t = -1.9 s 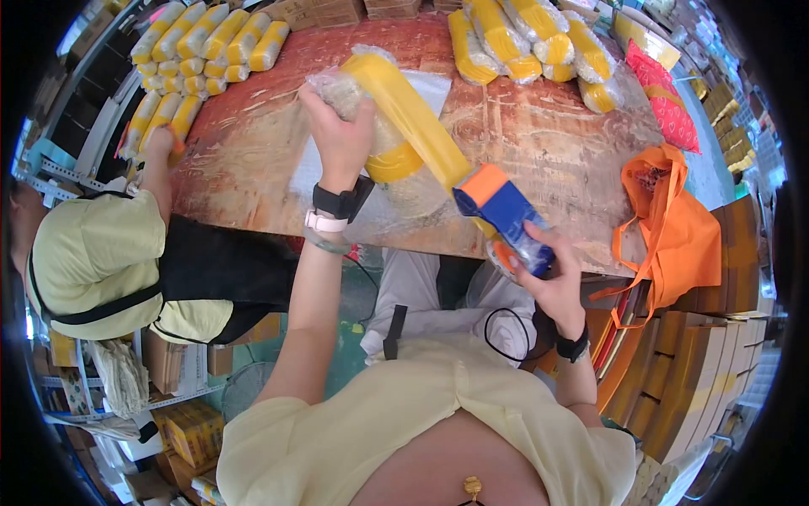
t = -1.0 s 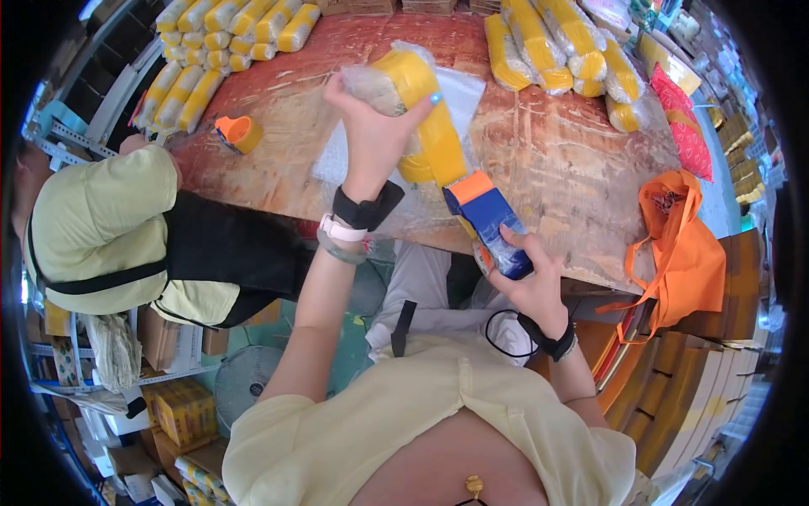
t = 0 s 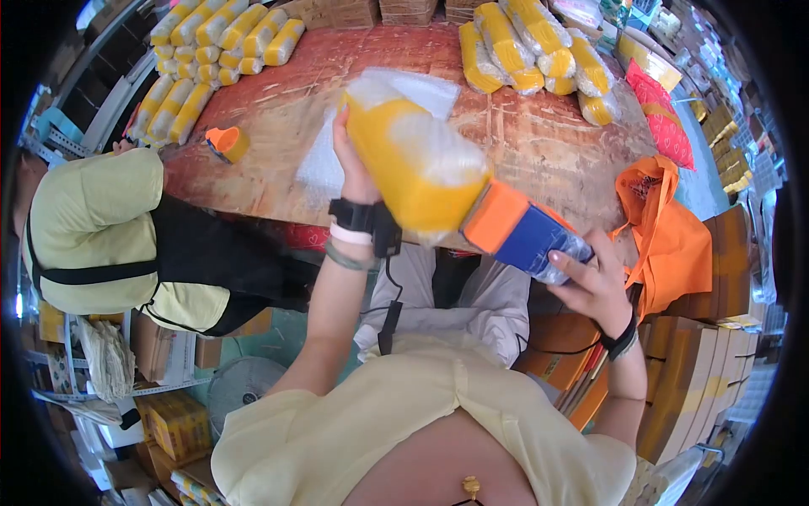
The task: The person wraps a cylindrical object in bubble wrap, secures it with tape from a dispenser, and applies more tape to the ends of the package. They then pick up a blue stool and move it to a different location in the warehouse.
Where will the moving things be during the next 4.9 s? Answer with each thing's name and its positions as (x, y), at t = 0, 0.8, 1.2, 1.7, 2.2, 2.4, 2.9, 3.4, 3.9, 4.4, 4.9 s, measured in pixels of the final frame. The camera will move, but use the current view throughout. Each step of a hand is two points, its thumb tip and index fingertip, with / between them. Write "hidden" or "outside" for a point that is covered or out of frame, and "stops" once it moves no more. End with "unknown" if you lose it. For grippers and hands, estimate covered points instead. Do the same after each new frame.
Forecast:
bubble-wrapped cylinder with yellow tape: (411, 157) (519, 151) (531, 158) (529, 165) (539, 167) (541, 170) (548, 183) (556, 188) (546, 169) (543, 164) (566, 186)
blue and orange tape dispenser: (528, 237) (587, 133) (594, 144) (603, 210) (594, 211) (610, 231) (654, 214) (667, 227) (616, 229) (596, 210) (634, 209)
left hand: (345, 108)/(383, 98) (502, 181)/(526, 211) (532, 75)/(531, 82) (555, 99)/(537, 96) (568, 139)/(556, 93) (571, 146)/(558, 99) (588, 162)/(580, 112) (601, 171)/(598, 120) (583, 141)/(567, 97) (559, 150)/(559, 94) (598, 178)/(604, 127)
right hand: (552, 283)/(553, 261) (618, 181)/(614, 134) (615, 191)/(618, 144) (613, 247)/(623, 216) (602, 252)/(613, 215) (635, 246)/(630, 216) (691, 197)/(682, 201) (683, 211)/(675, 181) (623, 282)/(638, 249) (607, 262)/(607, 220) (636, 275)/(631, 229)

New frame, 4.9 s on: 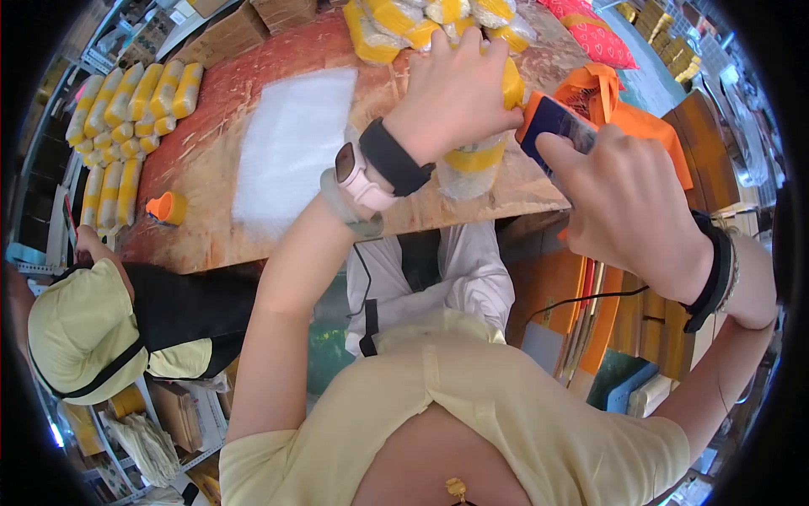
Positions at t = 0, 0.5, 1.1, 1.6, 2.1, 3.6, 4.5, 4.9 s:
bubble-wrapped cylinder with yellow tape: (475, 134) (456, 128) (453, 122) (453, 118) (455, 116) (404, 137) (378, 122) (375, 122)
blue and orange tape dispenser: (559, 133) (585, 161) (610, 143) (522, 155) (524, 154) (507, 108) stops
left hand: (510, 111)/(496, 53) (480, 92)/(458, 38) (449, 69)/(454, 47) (458, 86)/(457, 40) (464, 92)/(447, 37) (422, 139)/(413, 106) (357, 205)/(325, 170) (355, 194)/(322, 160)
right hand: (588, 209)/(560, 159) (624, 213)/(613, 157) (650, 190)/(647, 138) (548, 193)/(549, 153) (561, 187)/(554, 147) (513, 135)/(504, 98) (410, 161)/(416, 99) (395, 168)/(422, 113)

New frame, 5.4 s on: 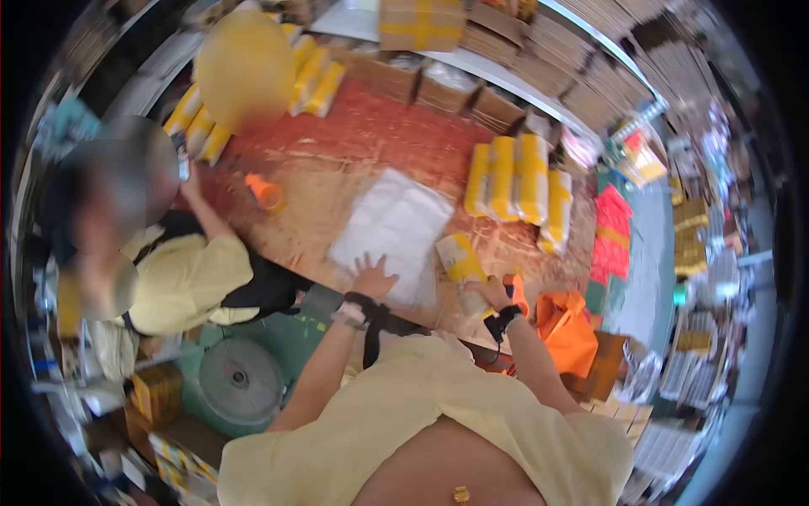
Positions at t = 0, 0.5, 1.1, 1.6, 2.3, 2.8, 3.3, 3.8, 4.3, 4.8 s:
bubble-wrapped cylinder with yellow tape: (464, 269) (540, 285) (558, 180) (557, 189) (557, 189) (557, 189) (557, 189) (557, 189) (557, 189) hidden
blue and orange tape dispenser: (514, 295) (514, 295) (514, 295) (518, 299) (463, 239) (462, 224) (397, 214) stops
blue plastic stool: hidden hidden hidden hidden hidden hidden hidden (414, 408) (381, 421) (371, 423)
left hand: (397, 278)/(383, 254) (375, 282)/(358, 267) (349, 305)/(329, 292) (376, 281)/(362, 262) (372, 297)/(353, 278) (414, 273)/(395, 248) (327, 291)/(312, 275) (408, 264)/(415, 255) (475, 348)/(481, 344) (481, 433)/(485, 431)
right hand: (468, 287)/(477, 282) (555, 297)/(541, 292) (553, 187)/(575, 193) (535, 288)/(549, 281) (461, 261)/(485, 245) (468, 243)/(490, 219) (396, 244)/(425, 215) (472, 415)/(479, 413) (390, 450)/(388, 450) (361, 433)/(356, 433)

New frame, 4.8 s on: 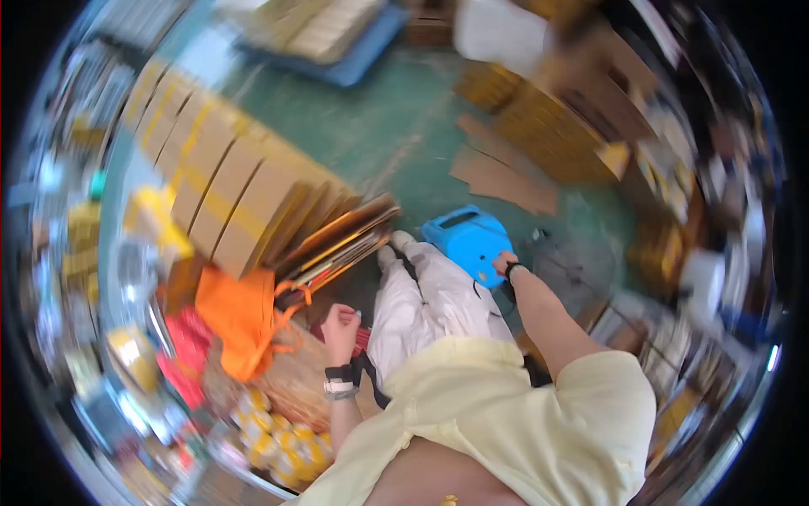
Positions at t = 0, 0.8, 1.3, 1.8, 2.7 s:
blue plastic stool: (470, 244) (499, 298) (491, 288) (488, 285) (485, 265)
left hand: (358, 315)/(352, 313) (458, 236)/(468, 231) (404, 206)/(412, 199) (362, 200)/(369, 193) (349, 223)/(357, 215)
right hand: (488, 259)/(492, 251) (457, 339)/(459, 336) (460, 313)/(473, 301) (450, 306)/(463, 298) (448, 324)/(465, 312)

